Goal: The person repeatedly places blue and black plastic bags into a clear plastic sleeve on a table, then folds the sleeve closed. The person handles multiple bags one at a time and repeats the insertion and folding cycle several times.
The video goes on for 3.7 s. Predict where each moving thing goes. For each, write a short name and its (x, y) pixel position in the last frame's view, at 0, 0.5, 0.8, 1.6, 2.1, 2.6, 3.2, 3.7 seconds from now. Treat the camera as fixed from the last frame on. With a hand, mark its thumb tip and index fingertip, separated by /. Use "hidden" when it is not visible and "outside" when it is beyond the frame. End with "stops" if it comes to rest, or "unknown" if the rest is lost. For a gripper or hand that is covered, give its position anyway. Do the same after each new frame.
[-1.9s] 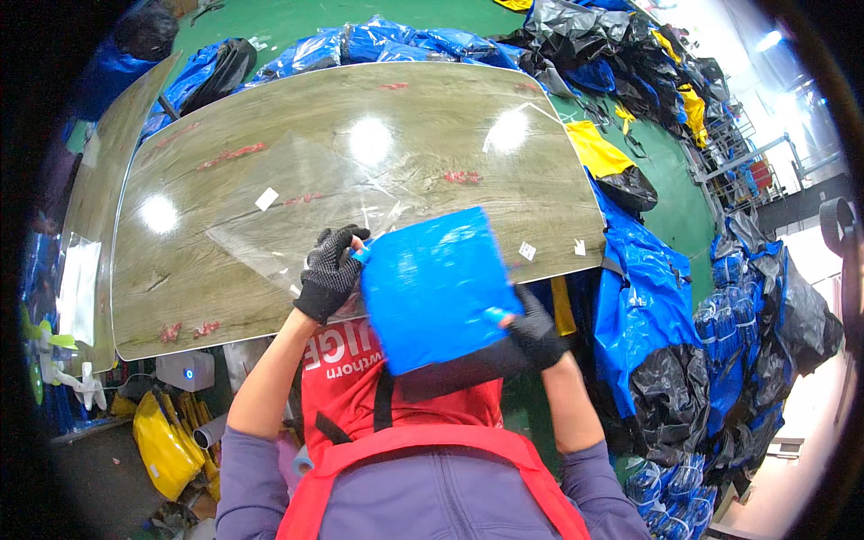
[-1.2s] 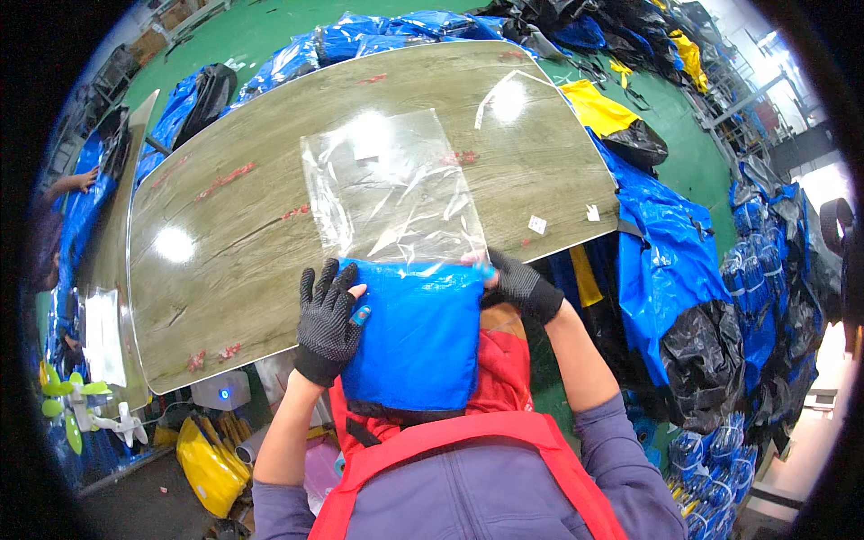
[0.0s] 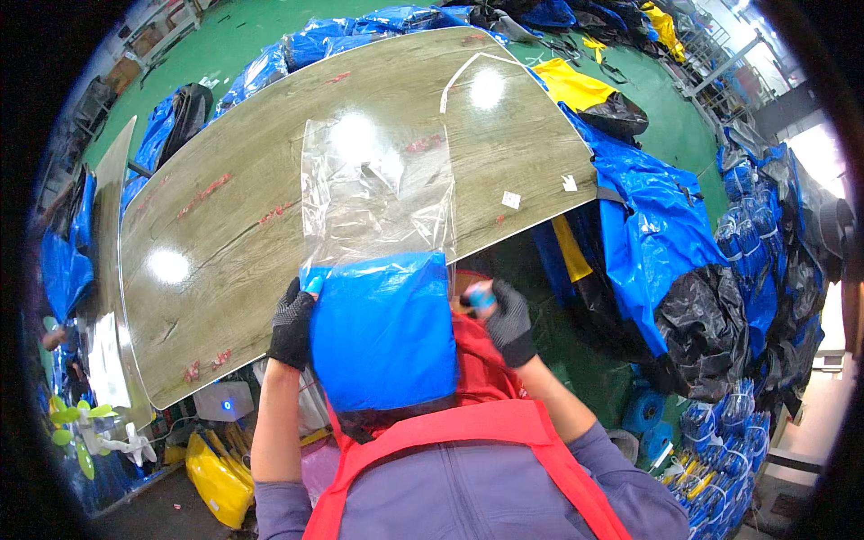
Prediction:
folded blue and black bag: (383, 335) (412, 331) (418, 329) (415, 323) (407, 327) (391, 354) (393, 352) (405, 337)
clear plastic sleeve: (378, 202) (400, 217) (411, 201) (404, 211) (387, 220) (353, 265) (380, 260) (394, 275)
left hand: (316, 286)/(321, 274) (380, 367)/(364, 341) (341, 326)/(335, 314) (337, 313)/(347, 303) (372, 361)/(355, 334) (379, 412)/(358, 361) (335, 340)/(337, 314) (372, 393)/(364, 365)
right hand: (468, 297)/(462, 286) (457, 344)/(457, 314) (468, 337)/(463, 316) (467, 300)/(453, 285) (457, 380)/(453, 355) (455, 392)/(445, 343) (443, 399)/(433, 358) (461, 408)/(457, 364)

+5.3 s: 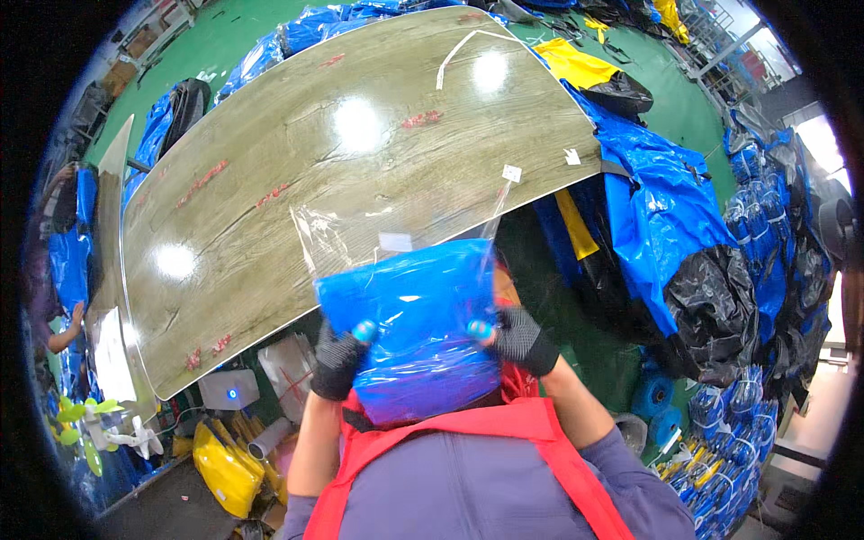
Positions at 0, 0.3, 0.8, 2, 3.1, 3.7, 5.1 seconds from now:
folded blue and black bag: (416, 331) (408, 331) (414, 325) (352, 300) (382, 294) (431, 232) (399, 305)
clear plastic sleeve: (408, 300) (405, 312) (414, 321) (349, 304) (377, 275) (422, 201) (393, 281)
left hand: (366, 344)/(361, 313) (349, 338)/(348, 311) (361, 343)/(357, 318) (287, 256)/(296, 208) (293, 140)/(304, 144) (289, 188)/(306, 174) (330, 240)/(343, 238)
right hand: (463, 321)/(460, 309) (462, 318)/(453, 304) (459, 308)/(451, 291) (418, 262)/(408, 239) (394, 132)/(397, 137) (409, 140)/(390, 127) (406, 219)/(406, 219)

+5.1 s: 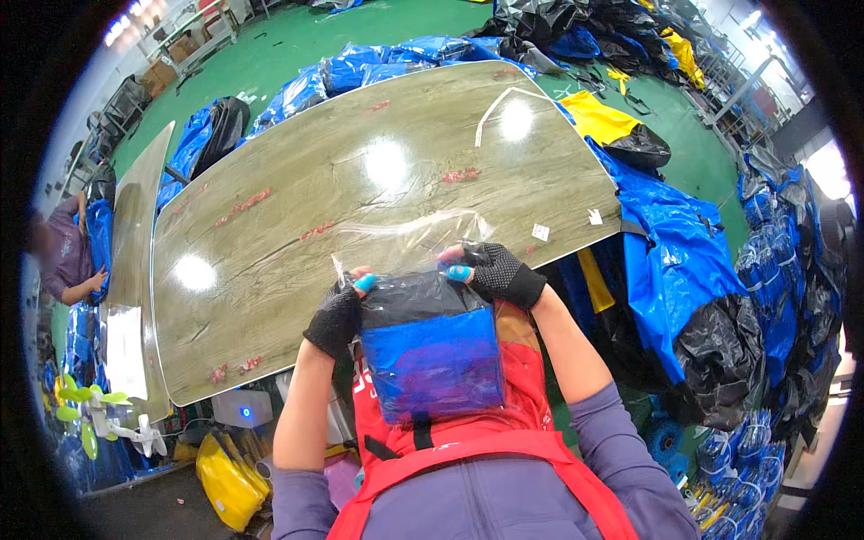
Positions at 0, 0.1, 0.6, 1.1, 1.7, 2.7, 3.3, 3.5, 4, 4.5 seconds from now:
folded blue and black bag: (429, 347) (438, 356) (433, 345) (431, 354) (434, 347) (433, 364) (328, 50) (328, 50) hidden hidden
clear plastic sleeve: (425, 324) (435, 337) (428, 317) (426, 324) (429, 317) (430, 359) (328, 50) (328, 50) hidden hidden
left hand: (370, 280)/(381, 280) (382, 287)/(384, 278) (336, 245)/(344, 248) (341, 232)/(354, 227) (332, 234)/(343, 238) (412, 321)/(394, 286) (354, 408)/(354, 410) (349, 392)/(347, 395) (335, 385)/(330, 385) (327, 394)/(322, 396)
right hand: (445, 269)/(443, 269) (448, 268)/(447, 260) (482, 221)/(482, 218) (373, 244)/(375, 233) (570, 108)/(573, 98) (436, 304)/(431, 266) (413, 113)/(385, 131) (334, 255)/(333, 241) (284, 357)/(270, 345) (332, 386)/(328, 376)

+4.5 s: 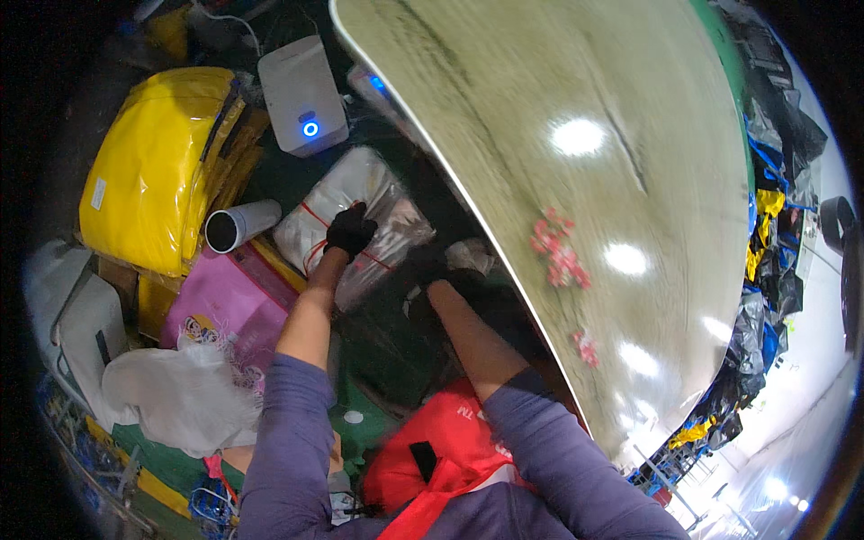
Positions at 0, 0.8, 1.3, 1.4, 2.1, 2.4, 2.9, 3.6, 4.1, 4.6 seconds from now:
stack of clear plastic sleeves: hidden (393, 196) (560, 426) (631, 359) (614, 328) (616, 327) (623, 319) (617, 318) (564, 332) (605, 407)
bundle of clear sleeves tied with red string: (354, 227) (339, 243) (370, 230) (366, 229) (374, 219) (372, 223) (379, 210) (377, 221) (376, 248) (376, 248)
left hand: (375, 225)/(361, 207) (369, 289)/(356, 276) (333, 242)/(300, 240) (347, 268)/(319, 274) (361, 274)/(344, 279) (363, 271)/(340, 274) (398, 268)/(376, 267) (361, 279)/(349, 280) (462, 330)/(514, 329) (515, 401)/(535, 395)
right hand: (402, 248)/(410, 230) (435, 221)/(448, 202) (631, 447)/(641, 427) (682, 430)/(686, 415) (671, 384)/(668, 361) (674, 380)/(665, 363) (673, 381)/(673, 354) (670, 376)/(665, 355) (638, 368)/(638, 354) (510, 469)/(576, 439)

